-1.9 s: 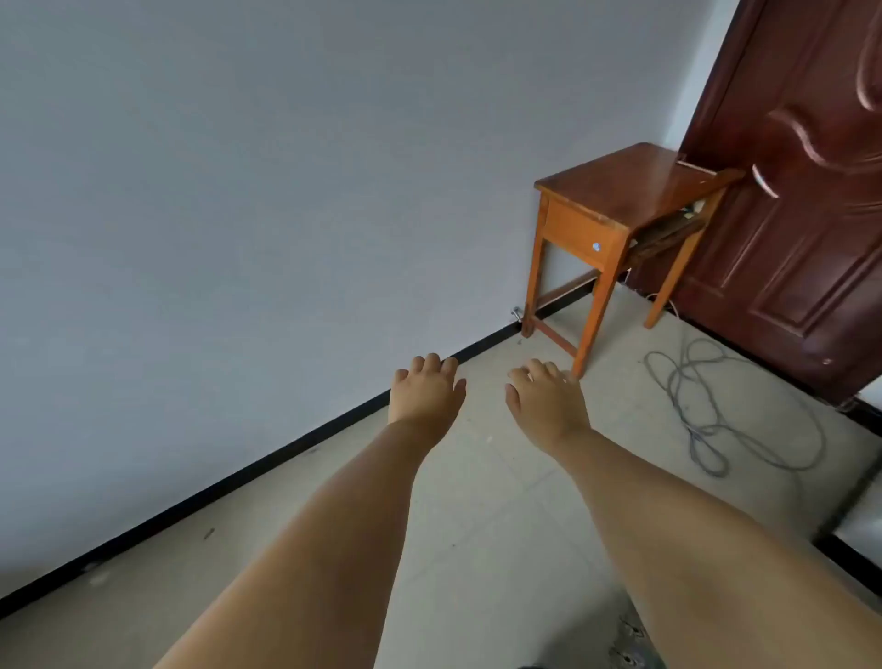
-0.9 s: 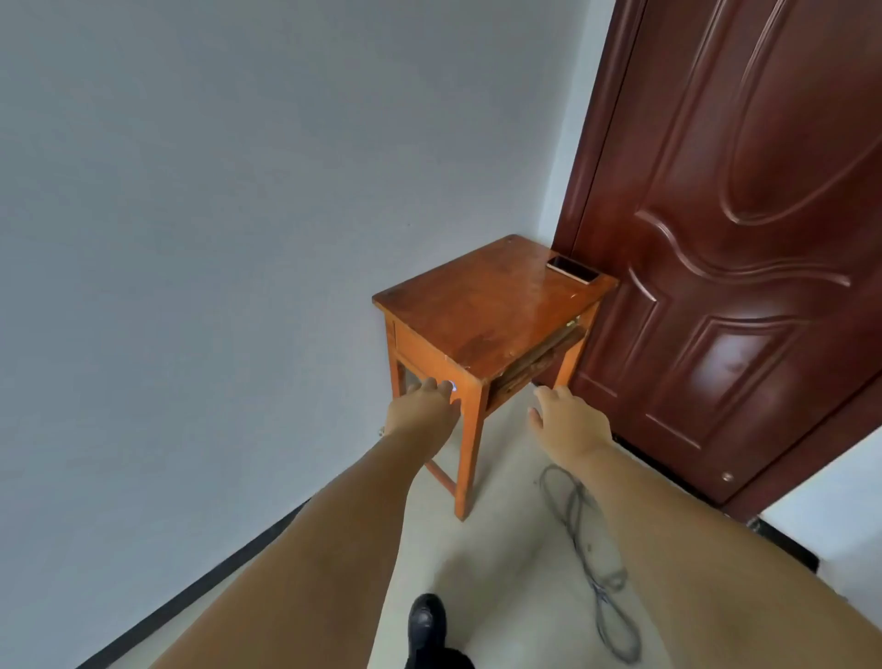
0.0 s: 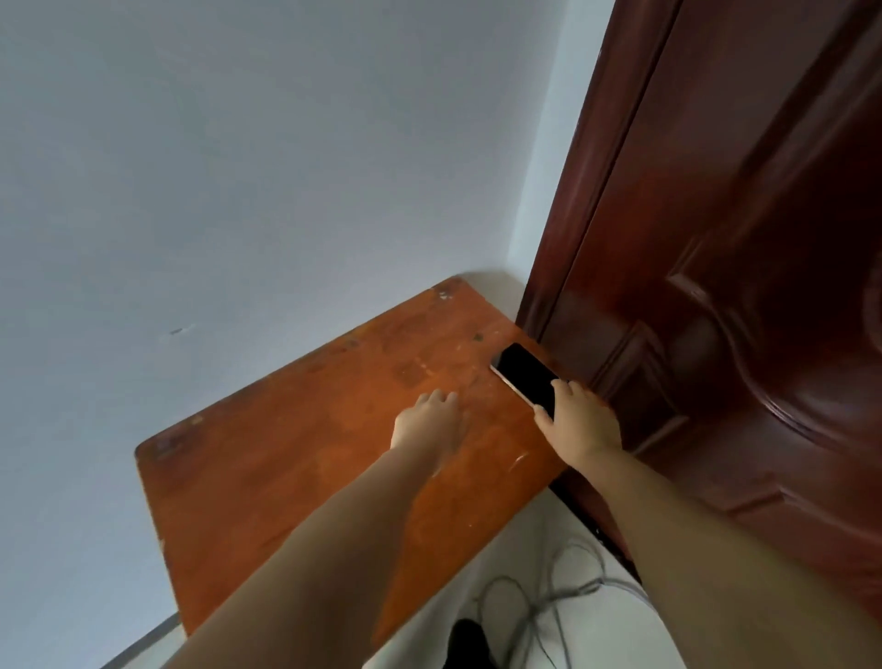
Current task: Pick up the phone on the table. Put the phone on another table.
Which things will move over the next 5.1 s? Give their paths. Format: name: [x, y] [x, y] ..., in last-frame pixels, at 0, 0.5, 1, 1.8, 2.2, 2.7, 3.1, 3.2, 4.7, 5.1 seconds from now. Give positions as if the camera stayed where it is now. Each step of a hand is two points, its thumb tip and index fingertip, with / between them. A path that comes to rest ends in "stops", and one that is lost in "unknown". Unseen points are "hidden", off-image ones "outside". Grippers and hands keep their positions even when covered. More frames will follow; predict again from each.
black smartphone: [526, 377] [525, 371] [464, 327] outside hidden hidden hidden hidden hidden hidden
left hand: [464, 410]/[454, 399] [477, 400]/[456, 371] [419, 362]/[400, 353] outside unknown
right hand: [535, 401]/[554, 380] [516, 390]/[549, 361] [461, 353]/[487, 314] outside unknown

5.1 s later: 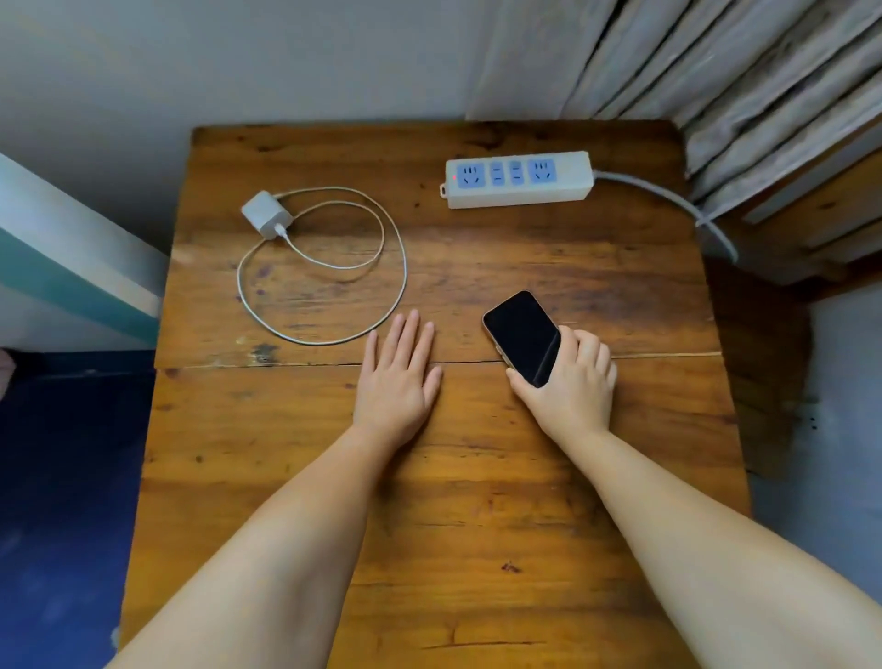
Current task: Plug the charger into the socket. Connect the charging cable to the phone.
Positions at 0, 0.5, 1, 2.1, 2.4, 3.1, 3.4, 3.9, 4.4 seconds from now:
black smartphone: [526, 339] [540, 367] stops
white charger plug: [266, 214] [266, 214] [265, 216] [527, 162] [511, 163] [500, 169] [500, 175] [501, 159] [501, 159]
white charging cable: [328, 268] [328, 268] [328, 268] [420, 257] [386, 246] [370, 251] [358, 255] [355, 255] [393, 359]
left hand: [439, 366]/[427, 323] [394, 346]/[384, 307] [254, 265]/[238, 261] [348, 262]/[355, 285] [343, 263]/[356, 282] [359, 246]/[376, 263] [347, 247]/[367, 260] [339, 251]/[360, 252] [389, 282]/[397, 281]
right hand: [512, 367]/[562, 330] [449, 247]/[465, 223] [255, 233]/[271, 179] [535, 165]/[520, 139] [519, 157]/[495, 139] [506, 162]/[497, 158] [506, 162]/[492, 159] [401, 261]/[408, 245] [539, 274]/[529, 298]

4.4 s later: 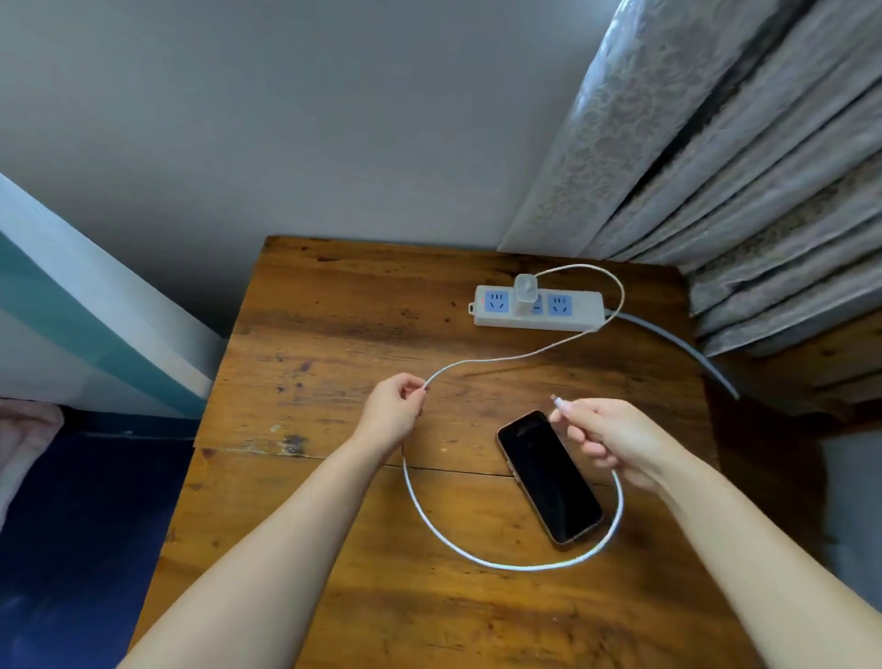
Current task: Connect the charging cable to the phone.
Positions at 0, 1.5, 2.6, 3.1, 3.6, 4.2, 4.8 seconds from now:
black smartphone: [550, 477] [501, 401] [468, 386] [472, 378] [473, 398] [488, 413] [483, 427]
white charging cable: [413, 462] [558, 610] [503, 645] [483, 659] [477, 651] [470, 639] [459, 633]
left hand: [419, 389]/[426, 388] [462, 383]/[518, 378] [429, 373]/[489, 365] [438, 368]/[500, 363] [431, 390]/[492, 382] [404, 379]/[463, 369] [386, 372]/[441, 370]
right hand: [556, 404]/[546, 425] [603, 410]/[580, 427] [513, 465]/[488, 489] [511, 466]/[488, 494] [532, 462]/[499, 448] [547, 453]/[517, 429] [545, 462]/[519, 443]

